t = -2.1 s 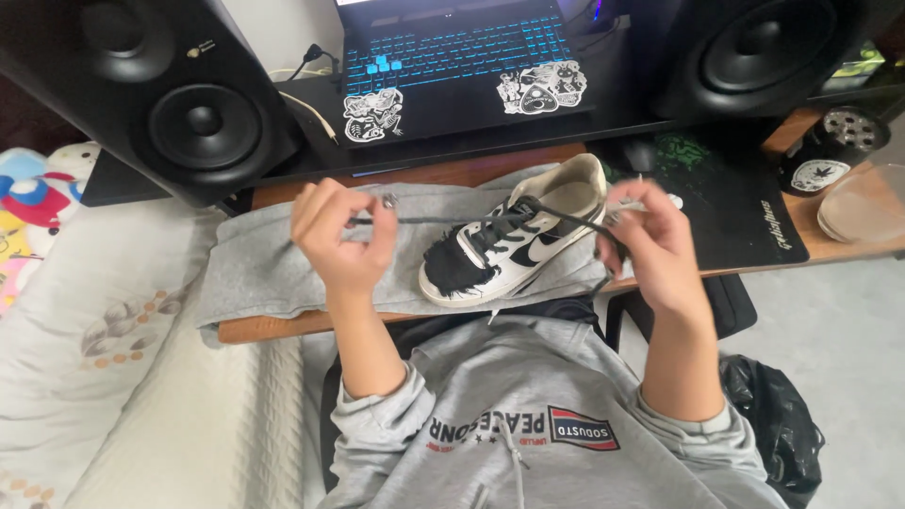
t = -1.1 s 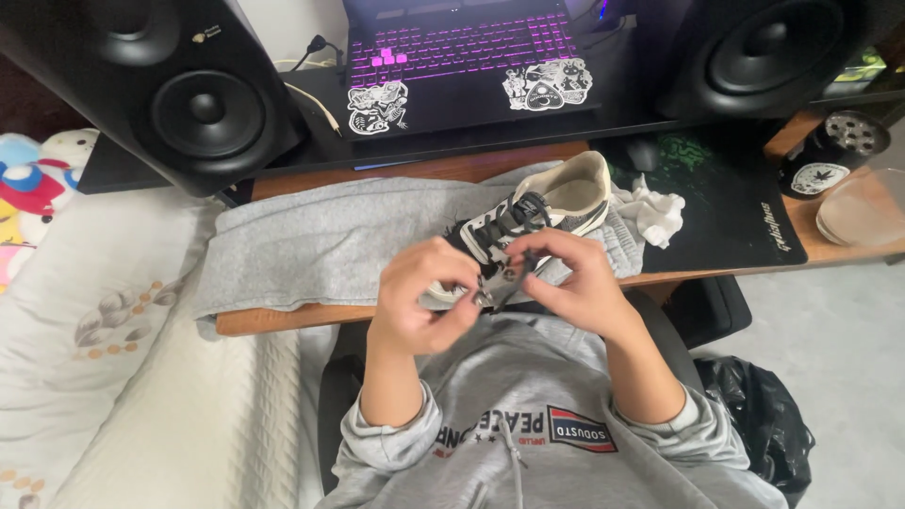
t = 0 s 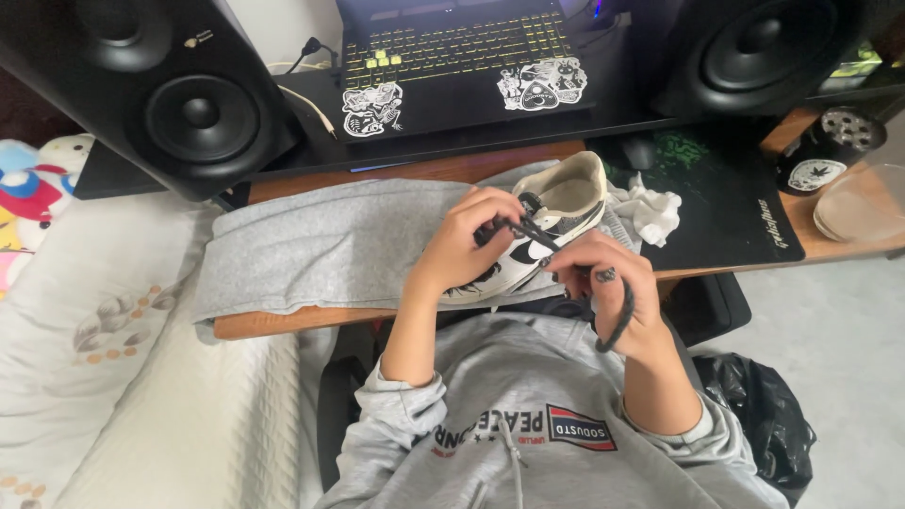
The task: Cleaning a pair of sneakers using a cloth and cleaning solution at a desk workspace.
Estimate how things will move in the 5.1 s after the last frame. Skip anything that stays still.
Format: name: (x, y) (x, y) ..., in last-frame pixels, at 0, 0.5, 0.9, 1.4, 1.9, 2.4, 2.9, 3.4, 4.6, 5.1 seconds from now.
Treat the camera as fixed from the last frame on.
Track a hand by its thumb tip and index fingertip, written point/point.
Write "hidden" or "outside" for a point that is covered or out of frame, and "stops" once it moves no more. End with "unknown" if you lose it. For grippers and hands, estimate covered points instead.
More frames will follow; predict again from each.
left hand: (517, 226)/(521, 225) (502, 230)/(515, 242) (513, 240)/(515, 239) (483, 205)/(467, 227) (553, 282)/(557, 247) (497, 232)/(497, 218) (384, 173)/(386, 171) (425, 215)/(408, 246) (502, 206)/(522, 193) (508, 223)/(516, 200)
right hand: (603, 262)/(545, 265) (609, 242)/(561, 244) (592, 251)/(575, 243) (570, 243)/(566, 220) (535, 243)/(538, 294) (539, 259)/(536, 253) (650, 260)/(645, 260) (550, 267)/(562, 254) (528, 254)/(534, 221) (545, 246)/(562, 217)

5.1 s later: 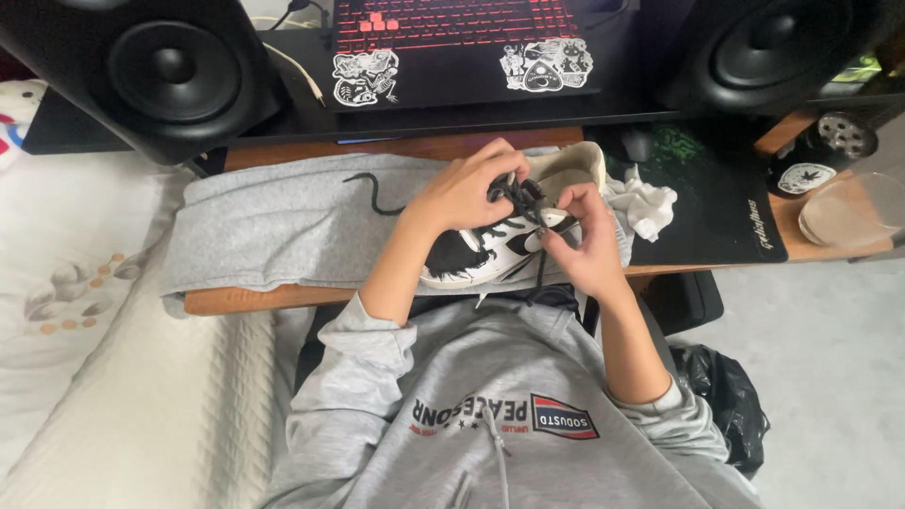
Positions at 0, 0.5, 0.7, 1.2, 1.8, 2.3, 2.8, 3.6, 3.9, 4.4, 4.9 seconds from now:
left hand: (507, 208)/(518, 184) (505, 202)/(537, 171) (504, 204)/(532, 188) (498, 198)/(496, 182) (513, 157)/(516, 177) (513, 175)/(530, 165) (521, 186)/(533, 178) (529, 193)/(498, 190) (530, 200)/(528, 202) (535, 207)/(533, 212) (522, 202)/(510, 201)
right hand: (542, 234)/(562, 205) (518, 240)/(556, 207) (536, 226)/(548, 203) (546, 238)/(574, 226) (566, 221)/(562, 231) (580, 193)/(564, 186) (552, 187)/(569, 171) (540, 216)/(528, 189) (544, 194)/(534, 187) (552, 188)/(544, 179) (522, 215)/(516, 204)

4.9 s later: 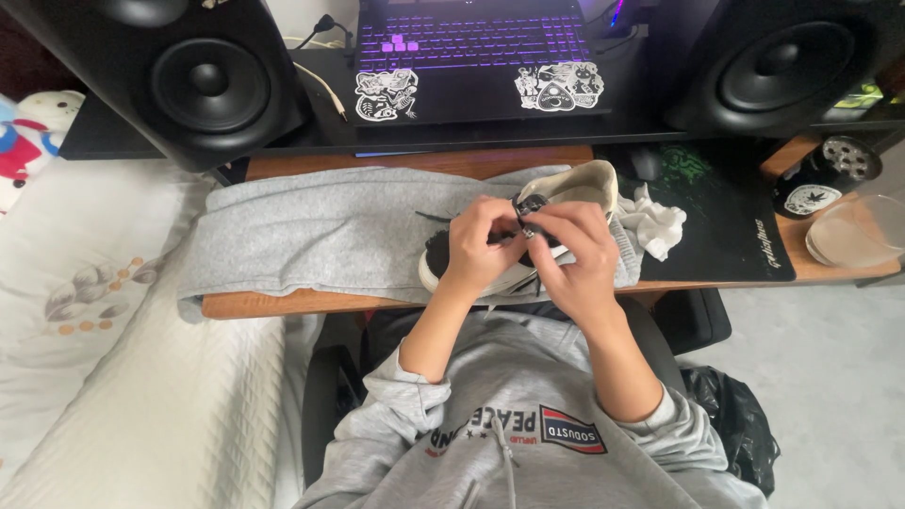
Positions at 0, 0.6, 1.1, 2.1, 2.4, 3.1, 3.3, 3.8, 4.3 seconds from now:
left hand: (532, 217)/(520, 215) (529, 207)/(543, 194) (515, 217)/(526, 193) (445, 180)/(435, 183) (455, 175)/(440, 181) (458, 177)/(436, 179) (464, 176)/(439, 177) (473, 178)/(453, 178) (484, 201)/(453, 172)
right hand: (532, 228)/(526, 218) (527, 221)/(523, 214) (538, 213)/(526, 214) (547, 242)/(536, 240) (570, 227)/(568, 232) (558, 252)/(565, 257) (556, 243)/(562, 259) (567, 237)/(568, 254) (575, 231)/(587, 197)

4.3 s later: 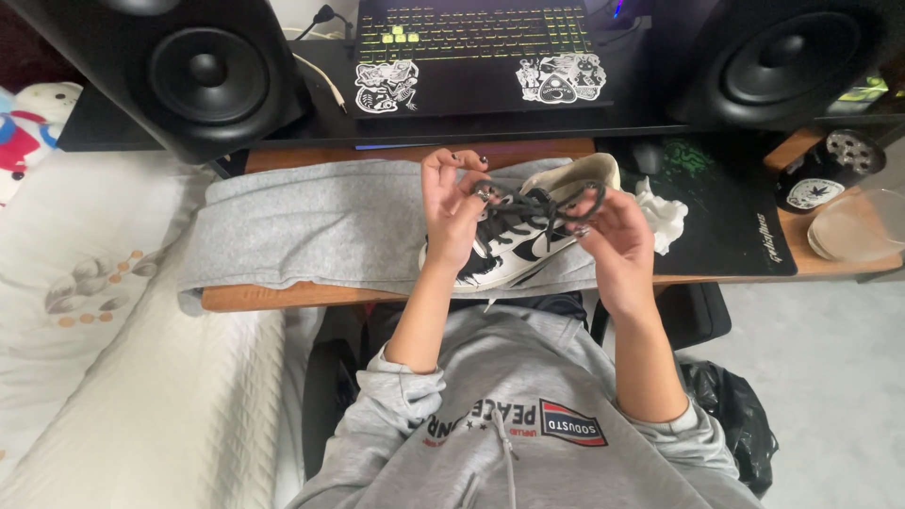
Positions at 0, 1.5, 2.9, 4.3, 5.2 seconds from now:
white sneaker with frayed black toe patch: (526, 229) (524, 227) (527, 228) (531, 230) (546, 228)
left hand: (485, 194)/(454, 165) (484, 177)/(491, 166) (468, 160)/(461, 131) (551, 256)/(530, 176) (542, 278)/(540, 195)
right hand: (577, 225)/(590, 191) (584, 232)/(586, 257) (602, 230)/(613, 248) (564, 228)/(581, 216) (571, 261)/(597, 169)

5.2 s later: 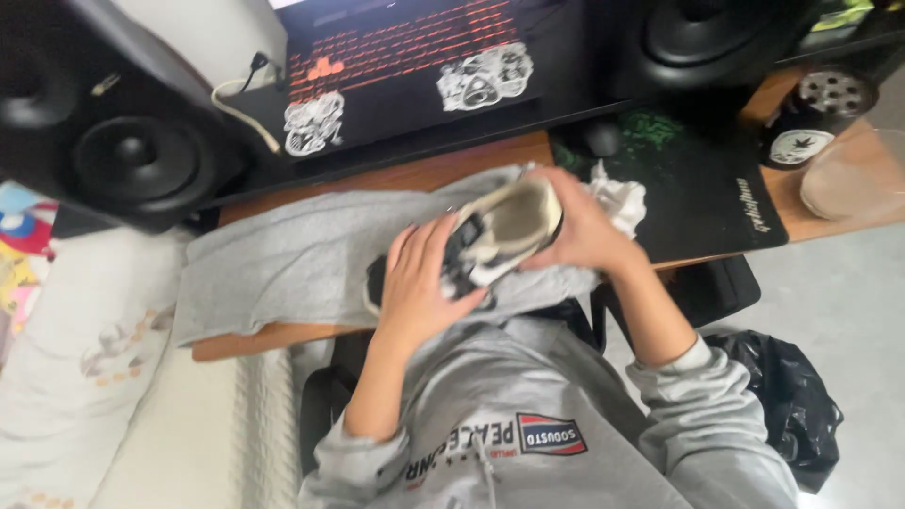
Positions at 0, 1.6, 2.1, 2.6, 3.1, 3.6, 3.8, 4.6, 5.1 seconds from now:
white sneaker with frayed black toe patch: (478, 243) (867, 430) (797, 394) (772, 385) hidden hidden hidden hidden hidden
left hand: (483, 294)/(455, 215) (468, 265)/(455, 235) unknown
right hand: (516, 270)/(525, 171) (870, 458)/outside (773, 422)/(832, 446) (768, 406)/(818, 442) (660, 300)/(672, 287) (396, 361)/(320, 337) (316, 349)/(305, 350) (285, 474)/(249, 497) (333, 300)/(291, 277)

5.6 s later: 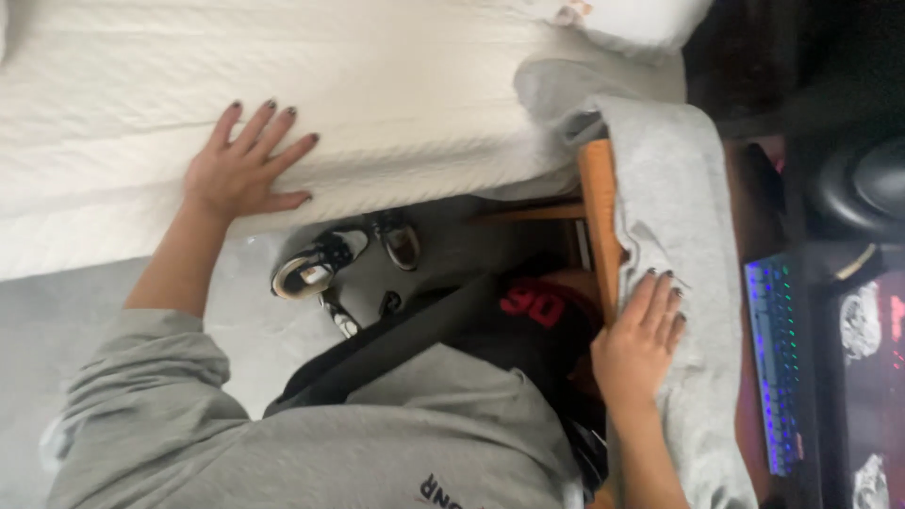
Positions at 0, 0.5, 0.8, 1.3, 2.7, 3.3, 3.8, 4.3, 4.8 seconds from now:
pair of navy and white sneakers: (353, 252) (353, 252) (353, 252) (356, 243) (370, 234) (421, 276) (489, 337) (629, 464) outside
left hand: (313, 191)/(321, 136) (310, 180)/(283, 136) (312, 295)/(307, 264) (318, 294)/(300, 273) (399, 203)/(385, 200) (413, 230)/(400, 206) unknown
right hand: (615, 333)/(652, 278) (612, 334)/(652, 274) (604, 332)/(643, 268) (624, 273)/(642, 249) (600, 278)/(601, 259) (612, 298)/(633, 260) (619, 358)/(669, 322) (652, 506)/(708, 481) outside

